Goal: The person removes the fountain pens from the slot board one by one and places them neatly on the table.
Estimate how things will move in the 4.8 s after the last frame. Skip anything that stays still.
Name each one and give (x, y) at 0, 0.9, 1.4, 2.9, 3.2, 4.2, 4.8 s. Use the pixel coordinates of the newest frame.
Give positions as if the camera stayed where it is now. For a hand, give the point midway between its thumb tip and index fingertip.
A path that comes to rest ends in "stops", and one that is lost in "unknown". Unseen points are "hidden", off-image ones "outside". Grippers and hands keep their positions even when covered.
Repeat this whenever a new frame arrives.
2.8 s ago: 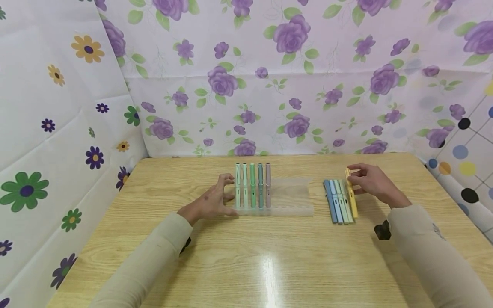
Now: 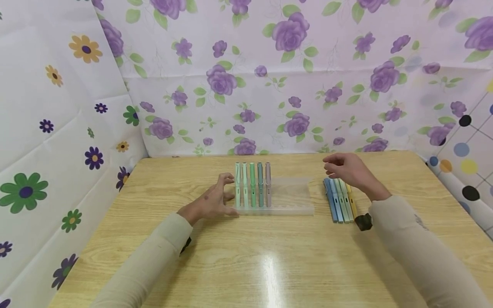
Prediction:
lilac fountain pen: (268, 185) (268, 185) (268, 185) (271, 185) (274, 182) (303, 181) (318, 180)
right hand: (319, 163) (296, 162) (284, 163) (268, 167) (274, 163) (296, 158) (308, 156)

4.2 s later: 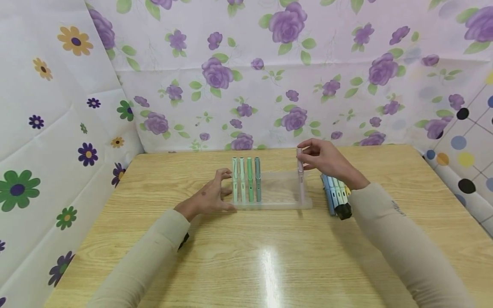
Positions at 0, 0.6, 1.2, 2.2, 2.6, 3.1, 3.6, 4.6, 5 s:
lilac fountain pen: (300, 176) (316, 175) (330, 177) (349, 183) (353, 185) (356, 189) (356, 193) stops
right hand: (293, 153) (306, 151) (319, 153) (338, 158) (342, 161) (345, 166) (346, 171) stops

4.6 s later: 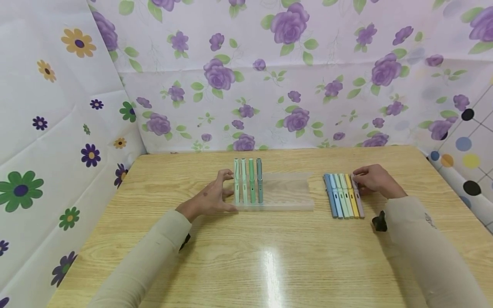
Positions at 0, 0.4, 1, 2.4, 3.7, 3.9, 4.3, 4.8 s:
lilac fountain pen: (358, 196) (358, 197) (358, 198) (350, 190) stops
right hand: (347, 174) (347, 175) (346, 176) (340, 159) (294, 158) (288, 159) (278, 159) (266, 159)

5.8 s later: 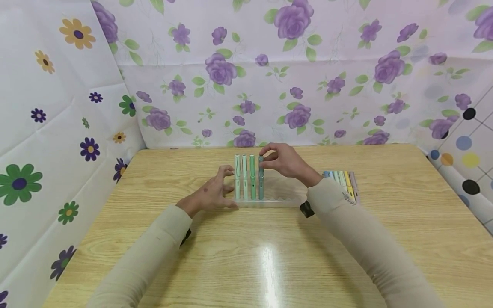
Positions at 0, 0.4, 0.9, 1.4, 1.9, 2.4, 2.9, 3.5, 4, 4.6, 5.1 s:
dark teal fountain pen: (261, 177) (265, 175) (282, 176) (302, 176) (321, 173) (331, 175) (343, 177) (354, 181) (361, 186) (364, 193) (362, 194)
right hand: (256, 160) (264, 154) (279, 153) (295, 151) (309, 147) (319, 148) (331, 152) (342, 156) (350, 163) (353, 171) (352, 173)

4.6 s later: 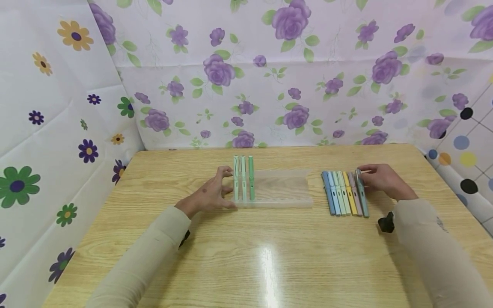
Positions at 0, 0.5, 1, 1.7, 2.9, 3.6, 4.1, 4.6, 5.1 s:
right hand: (352, 171) (351, 173) (351, 174) (351, 174) (314, 153) (296, 152) (284, 153) (272, 154) (261, 157)

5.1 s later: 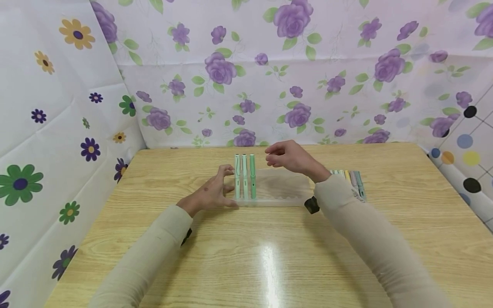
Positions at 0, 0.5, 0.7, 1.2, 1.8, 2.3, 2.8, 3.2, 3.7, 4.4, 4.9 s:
bright green fountain pen: (253, 177) (253, 177) (253, 177) (254, 177) (256, 175) (269, 175) (287, 174) (300, 173) (316, 172) (337, 176) (344, 177)
right hand: (263, 155) (254, 157) (252, 157) (250, 160) (253, 156) (263, 152) (281, 149) (292, 149) (305, 148) (325, 152) (333, 154)

